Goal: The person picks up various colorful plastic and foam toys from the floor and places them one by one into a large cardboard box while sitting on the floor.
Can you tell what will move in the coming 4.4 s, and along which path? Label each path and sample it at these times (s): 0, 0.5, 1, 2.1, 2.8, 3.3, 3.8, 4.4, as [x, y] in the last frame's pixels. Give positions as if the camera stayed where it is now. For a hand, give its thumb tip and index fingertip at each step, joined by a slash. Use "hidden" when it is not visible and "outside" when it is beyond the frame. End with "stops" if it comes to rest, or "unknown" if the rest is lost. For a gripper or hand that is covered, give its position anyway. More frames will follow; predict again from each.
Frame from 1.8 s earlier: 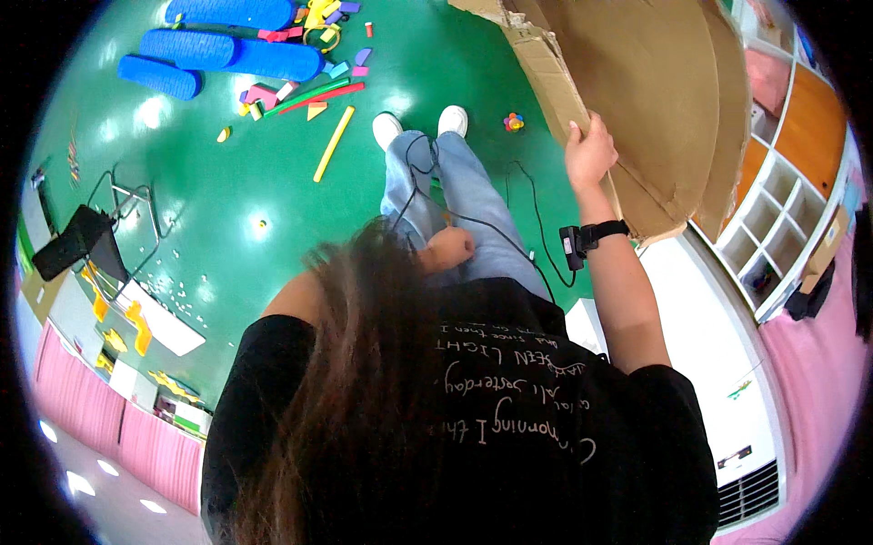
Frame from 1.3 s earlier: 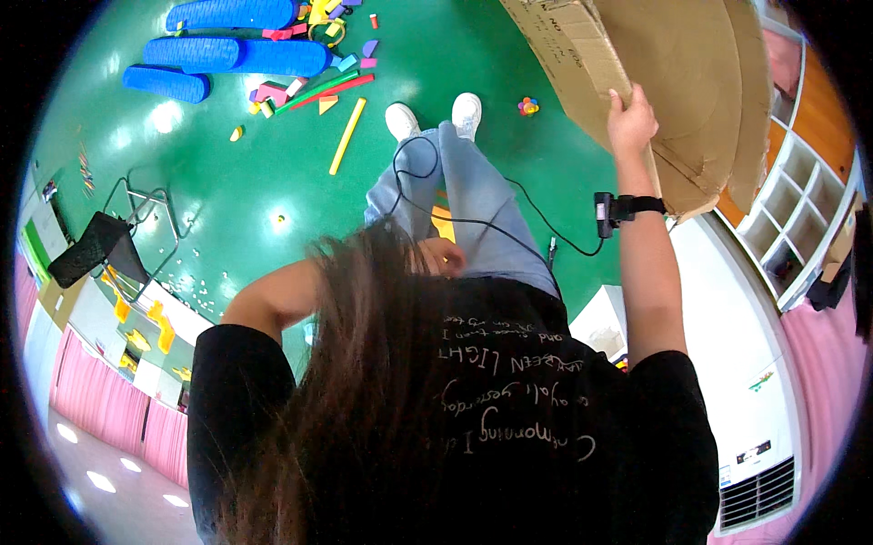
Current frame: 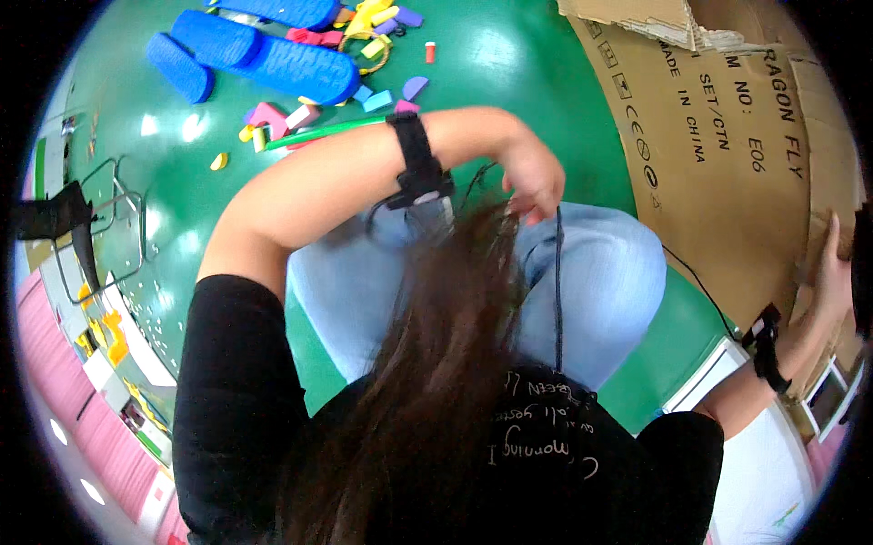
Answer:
large torn cardboard box: [737, 163] [741, 146] [749, 117] [773, 161] [789, 235] stops
long blue plastic balance board: [286, 64] [286, 64] [286, 64] [286, 66] [327, 92] [336, 150] [366, 108] [523, 133]
left hand: [548, 217]/[534, 222] [393, 85]/[395, 92] [355, 96]/[358, 106] [345, 69]/[346, 73] [374, 89]/[389, 69] [432, 138]/[455, 136] [387, 131]/[405, 129] [377, 131]/[400, 101]

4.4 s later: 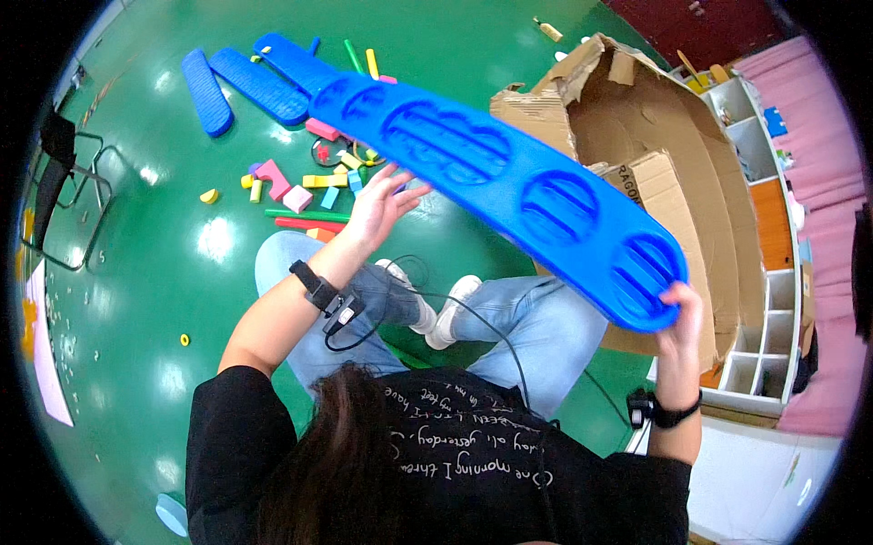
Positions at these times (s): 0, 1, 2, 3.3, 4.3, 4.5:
large torn cardboard box: [655, 184] [633, 196] [659, 189] [650, 209] [620, 210] [619, 208]
long blue plastic balance board: [498, 170] [717, 244] [651, 202] hidden hidden hidden
long blue plastic balance board: [293, 63] [293, 63] [293, 63] [293, 63] [295, 80] [297, 81]
left hand: [396, 175]/[407, 166] [655, 240]/[667, 219] [661, 262]/[678, 245] [470, 74]/[470, 73] [324, 112]/[322, 119] [320, 108]/[318, 114]
right hand: [668, 293]/[660, 262] [764, 402]/[763, 377] [686, 242]/[676, 237] [710, 315]/[723, 305] [739, 357]/[742, 355] [737, 356]/[737, 353]

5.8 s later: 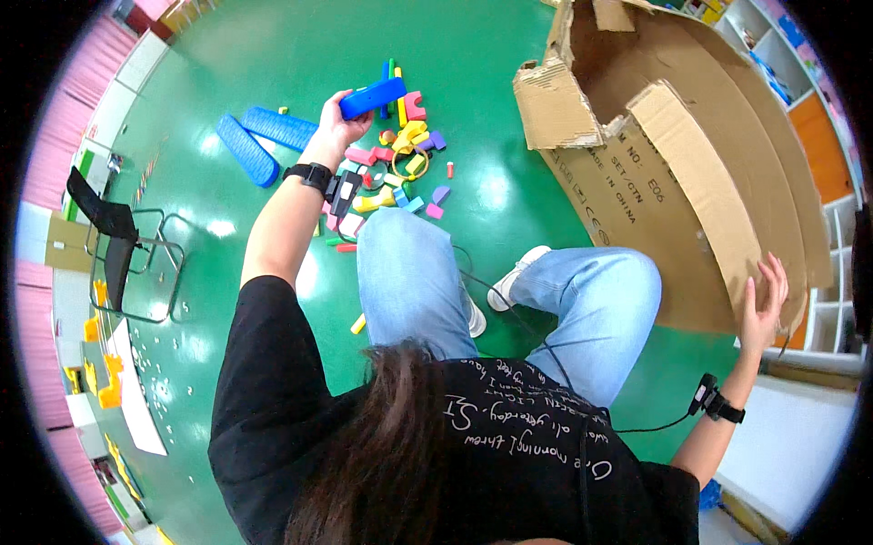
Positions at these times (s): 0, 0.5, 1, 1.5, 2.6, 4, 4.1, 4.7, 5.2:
large torn cardboard box: [675, 163] [678, 161] [678, 161] [678, 161] [678, 161] [663, 147] [661, 143] [678, 141] [657, 154]
long blue plastic balance board: [372, 98] [418, 55] [504, 108] [506, 126] [591, 214] [726, 166] [718, 155] [666, 120] hidden
left hand: [351, 90]/[359, 94] [383, 47]/[388, 53] [477, 124]/[476, 118] [526, 156]/[542, 147] [512, 124]/[537, 133] [682, 205]/[699, 195] [680, 207]/[698, 198] [681, 211]/[703, 206] [683, 217]/[708, 209]
right hand: [755, 281]/[761, 265] [756, 288]/[756, 281] [685, 253]/[685, 243] [555, 132]/[550, 140] [762, 352]/[788, 329] [774, 198]/[789, 183] [766, 187]/[780, 172] [741, 172]/[742, 150] [754, 237]/[754, 232]

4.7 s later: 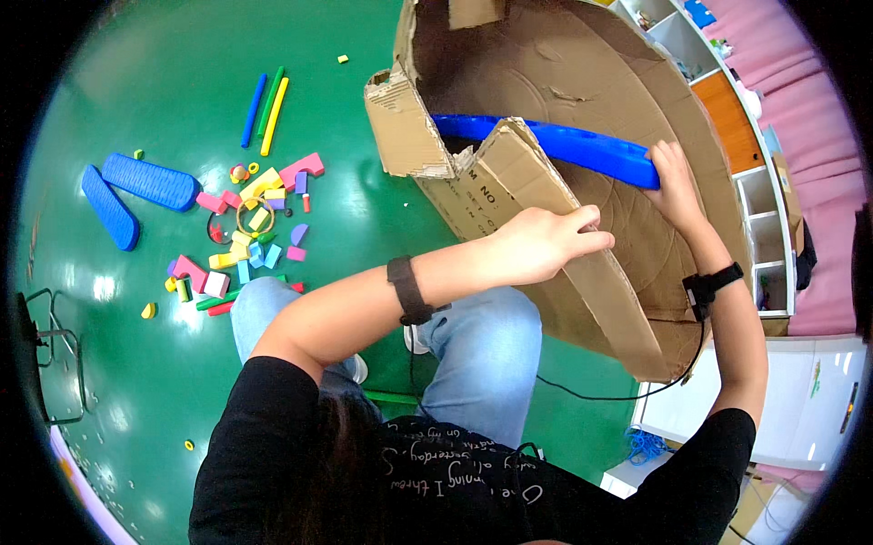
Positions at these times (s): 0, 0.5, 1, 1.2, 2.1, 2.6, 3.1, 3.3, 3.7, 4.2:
large torn cardboard box: [573, 170] [538, 195] [534, 210] [554, 207] [565, 179] [591, 197] [596, 198] [598, 198] [595, 198] [584, 193]
left hand: [574, 251]/[602, 243] [577, 257]/[610, 247] [545, 233]/[580, 206] [389, 106]/[399, 88] [207, 228]/[209, 228] [198, 220]/[197, 229] [189, 204]/[193, 220] [190, 202]/[193, 217] [193, 206]/[193, 215] [160, 239]/[161, 237]
right hand: [647, 182]/[651, 161] [660, 245]/[661, 240] [643, 289]/[648, 260] [651, 286]/[660, 257] [715, 297]/[717, 288] [742, 317]/[748, 313] [748, 317]/[756, 311] [746, 314]/[754, 307] [750, 314]/[758, 306] [742, 316]/[752, 305]

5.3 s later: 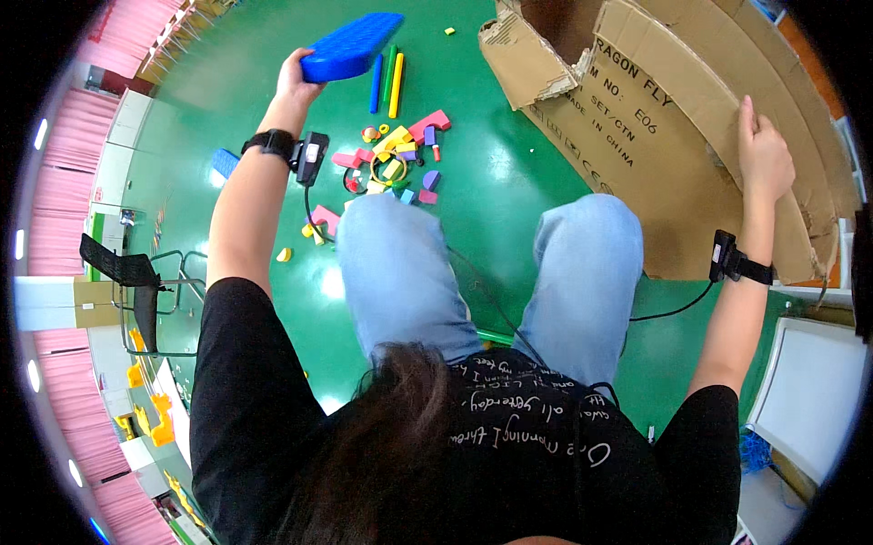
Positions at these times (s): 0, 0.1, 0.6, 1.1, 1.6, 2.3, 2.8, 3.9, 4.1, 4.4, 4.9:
large torn cardboard box: [675, 129] [679, 130] [671, 123] [640, 68] [640, 68] [640, 68] [640, 68] [629, 70] [626, 53] [609, 44] [629, 43]
long blue plastic balance board: [352, 48] [386, 45] [434, 69] [464, 114] [530, 112] [578, 164] [609, 42] [666, 77] [640, 49] [628, 58] [649, 78]
left hand: [317, 48]/[318, 49] [350, 38]/[350, 41] [401, 50]/[402, 54] [475, 110]/[445, 91] [563, 88]/[551, 82] [497, 146]/[493, 155] [388, 53]/[375, 50] [652, 125]/[657, 93] [652, 137]/[659, 104] [656, 147]/[664, 114] [655, 139]/[661, 109]
right hand: [745, 103]/[756, 125] [744, 101]/[756, 125] [751, 112]/[769, 130] [688, 107]/[693, 99] [540, 151]/[558, 85] [675, 164]/[664, 152] [838, 356]/[834, 310] [824, 180]/[811, 158] [795, 129]/[783, 115] [752, 117]/[737, 101] [751, 141]/[746, 139]

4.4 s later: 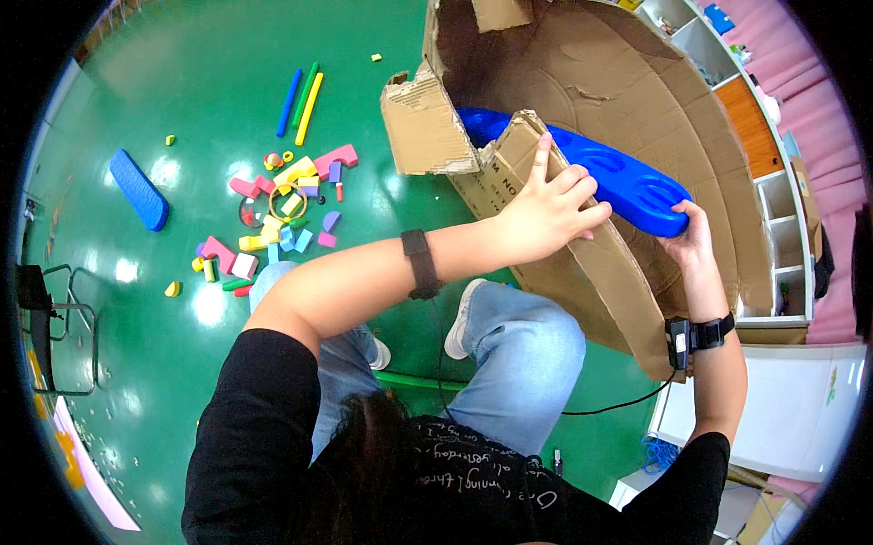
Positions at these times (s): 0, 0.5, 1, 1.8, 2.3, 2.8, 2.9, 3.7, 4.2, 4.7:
large torn cardboard box: [587, 163] [605, 168] [622, 152] [590, 182] [575, 188] [571, 204] [570, 196] [634, 213] [599, 174] [592, 182]
long blue plastic balance board: [587, 161] [595, 174] [601, 156] [476, 133] hidden hidden hidden hidden hidden hidden
left hand: [587, 238]/[603, 212] [587, 231]/[601, 207] [586, 235]/[600, 209] [596, 237]/[609, 212] [623, 224]/[641, 196] [221, 178]/[224, 170] [186, 205]/[190, 200] [156, 280]/[160, 278] [185, 275]/[189, 277] [184, 251]/[188, 257]
right hand: [676, 207]/[664, 188] [668, 221]/[661, 215] [686, 220]/[679, 218] [693, 230]/[681, 236] [689, 260]/[682, 240] [672, 238]/[689, 227] [668, 230]/[688, 222] [773, 221]/[780, 222] [744, 209]/[753, 198] [742, 192]/[752, 186]

